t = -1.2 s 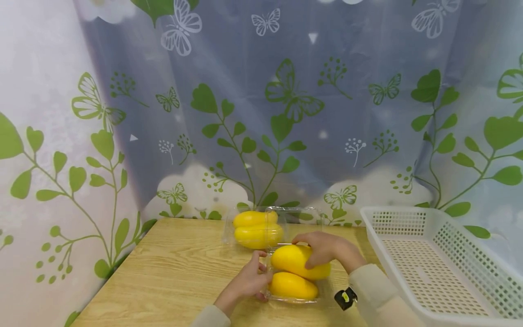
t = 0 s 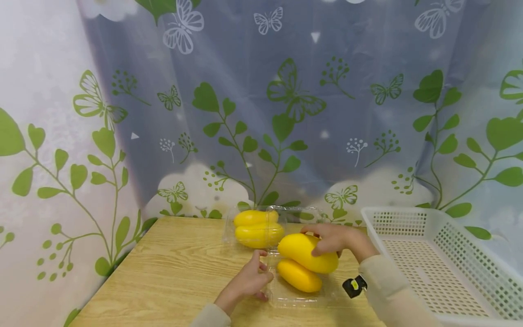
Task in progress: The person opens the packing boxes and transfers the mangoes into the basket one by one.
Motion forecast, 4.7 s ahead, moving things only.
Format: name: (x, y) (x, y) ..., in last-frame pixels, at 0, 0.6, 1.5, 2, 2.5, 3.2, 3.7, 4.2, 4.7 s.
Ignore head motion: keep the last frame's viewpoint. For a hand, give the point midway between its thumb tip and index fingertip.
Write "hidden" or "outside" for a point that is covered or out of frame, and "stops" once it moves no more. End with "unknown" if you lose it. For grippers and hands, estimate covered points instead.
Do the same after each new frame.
large yellow mango: (308, 253) (312, 253) (317, 251) (322, 249) (328, 246) (336, 244) (343, 241) (348, 239) (359, 238)
right hand: (303, 240) (308, 240) (313, 237) (318, 234) (324, 231) (332, 230) (337, 226) (343, 224) (353, 222)

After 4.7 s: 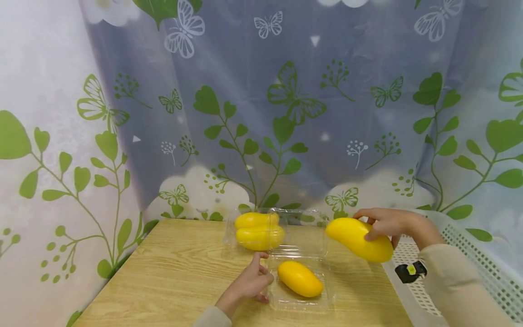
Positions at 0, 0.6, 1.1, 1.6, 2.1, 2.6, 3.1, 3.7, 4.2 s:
large yellow mango: (360, 240) (369, 237) (380, 235) (389, 234) (394, 231) (398, 229) (404, 230) (412, 231) (417, 234)
right hand: (354, 224) (365, 222) (376, 218) (384, 218) (390, 216) (394, 215) (401, 215) (407, 217) (412, 218)

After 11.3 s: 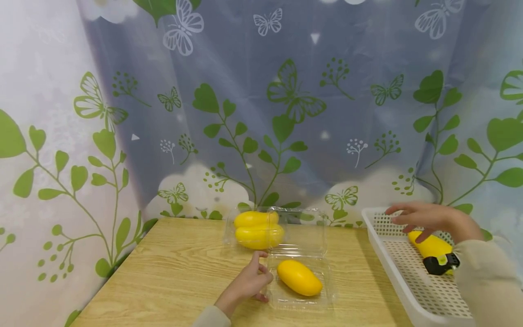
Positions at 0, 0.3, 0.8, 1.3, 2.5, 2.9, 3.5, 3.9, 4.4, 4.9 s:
right hand: (383, 214) (371, 214) (348, 216) (330, 227) (303, 251) (299, 253) (297, 257) (297, 258) (295, 260) (295, 262)

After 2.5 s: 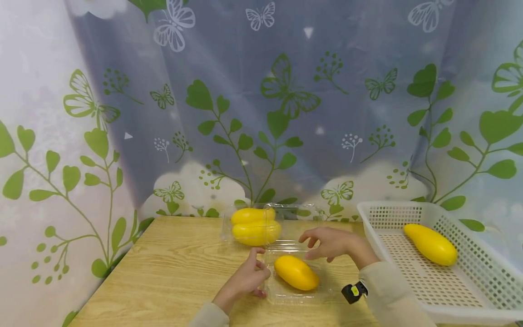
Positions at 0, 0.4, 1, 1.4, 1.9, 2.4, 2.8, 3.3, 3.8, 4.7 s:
right hand: (299, 246) (296, 249) (293, 253) (293, 254) (292, 256) (292, 258) (290, 259) (288, 259) (287, 261) (284, 262)

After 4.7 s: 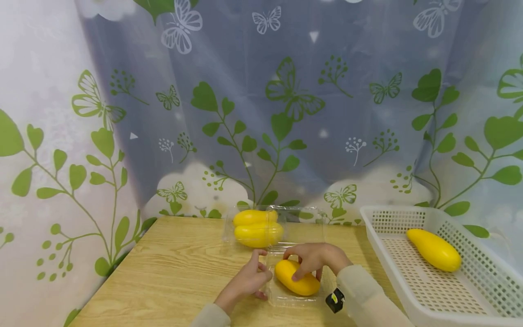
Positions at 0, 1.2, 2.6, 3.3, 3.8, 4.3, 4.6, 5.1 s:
small orange-yellow mango: (297, 277) (298, 273) (301, 274) (301, 274) (301, 274) (302, 273) (303, 272) (306, 267)
right hand: (287, 264) (288, 260) (291, 262) (290, 261) (291, 261) (291, 261) (291, 260) (294, 255)

